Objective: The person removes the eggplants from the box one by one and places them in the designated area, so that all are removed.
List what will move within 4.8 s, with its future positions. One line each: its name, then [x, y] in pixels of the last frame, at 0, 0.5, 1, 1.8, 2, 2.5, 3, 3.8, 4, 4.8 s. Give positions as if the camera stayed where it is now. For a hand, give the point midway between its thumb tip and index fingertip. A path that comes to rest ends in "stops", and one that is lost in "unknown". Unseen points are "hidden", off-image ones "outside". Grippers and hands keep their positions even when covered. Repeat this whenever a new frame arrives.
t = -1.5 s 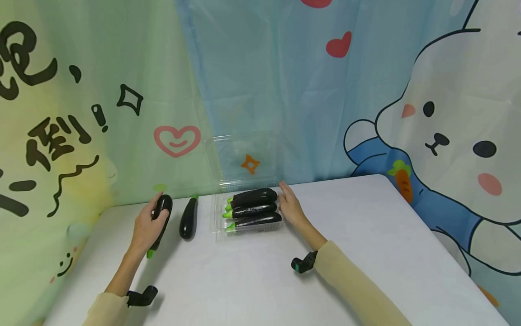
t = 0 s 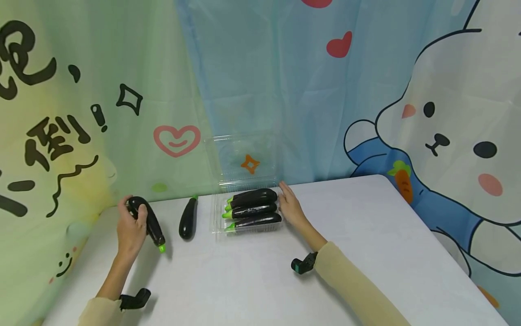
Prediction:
dark purple eggplant with green stem: [149, 221] [139, 213] [132, 209] [141, 213] [140, 211] [140, 211] [150, 212] [153, 213] [155, 212] [161, 212]
left hand: [147, 198] [134, 201] [135, 210] [151, 212] [152, 212] [151, 212] [159, 209] [162, 211] [164, 211] [169, 212]

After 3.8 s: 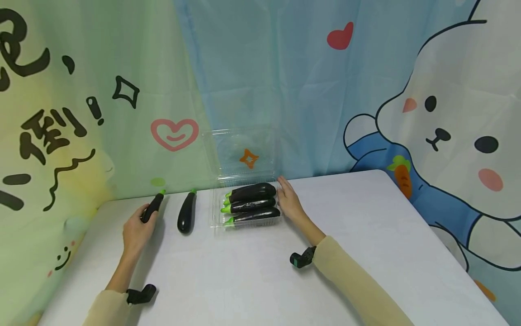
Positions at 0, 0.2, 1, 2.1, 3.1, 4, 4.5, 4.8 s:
dark purple eggplant with green stem: [151, 207] [153, 207] [159, 207] [162, 211] [159, 215] stops
left hand: [161, 206] [162, 206] [167, 207] [170, 201] [252, 191] [270, 188] [269, 187] [266, 181]

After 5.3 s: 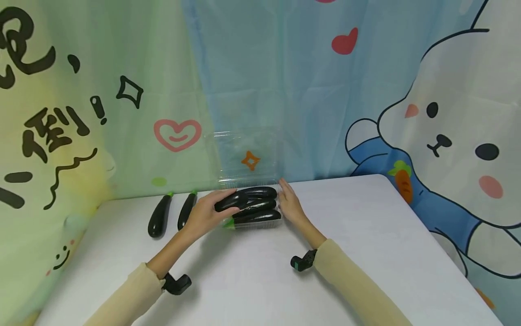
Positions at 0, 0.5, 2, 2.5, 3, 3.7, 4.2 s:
dark purple eggplant with green stem: [223, 204] [207, 204] [130, 211] [123, 211] [122, 214] [121, 216] [116, 209]
left hand: [246, 198] [228, 199] [151, 202] [144, 202] [137, 201] [130, 194] [121, 194]

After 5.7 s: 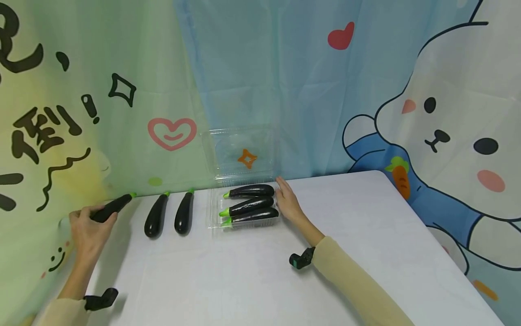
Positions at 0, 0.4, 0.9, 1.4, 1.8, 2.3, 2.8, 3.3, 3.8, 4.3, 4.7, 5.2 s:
dark purple eggplant with green stem: [112, 208] [113, 209] [111, 208] [110, 211] [114, 211] [117, 212] [121, 212] [121, 212] [124, 213] [126, 213] [133, 219] [128, 221]
left hand: [121, 210] [120, 212] [120, 212] [122, 210] [125, 210] [128, 213] [131, 213] [131, 213] [134, 211] [135, 210] [138, 205] [211, 207]

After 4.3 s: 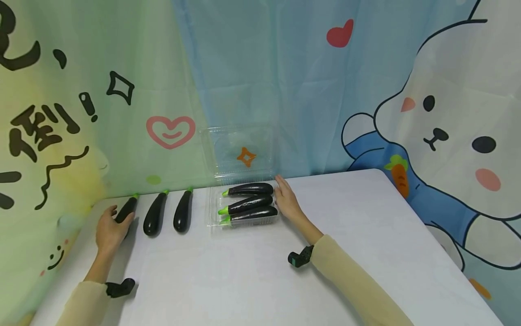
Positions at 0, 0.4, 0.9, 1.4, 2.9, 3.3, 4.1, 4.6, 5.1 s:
dark purple eggplant with green stem: [247, 203] [247, 203] [247, 203] [247, 203] [251, 204] [251, 209] [218, 213] [182, 240] [168, 253]
left hand: [134, 209] [137, 203] [210, 206] [256, 205] [274, 209] [274, 207] [242, 207] [208, 225] [196, 228]

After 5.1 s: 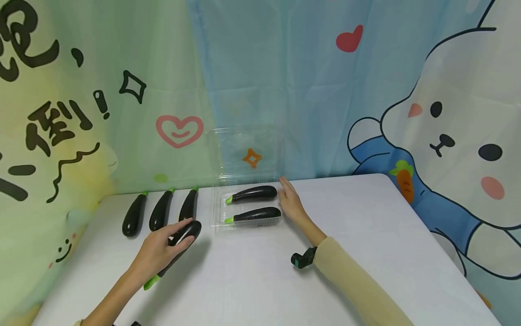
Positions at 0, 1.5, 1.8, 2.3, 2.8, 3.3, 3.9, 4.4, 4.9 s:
dark purple eggplant with green stem: [174, 250] [169, 258] [168, 261] [170, 257] [177, 257] [189, 251] [189, 239] [190, 235] [189, 232]
left hand: [202, 227] [194, 227] [196, 227] [191, 224] [186, 227] [192, 232] [187, 237] [196, 232] [194, 231]

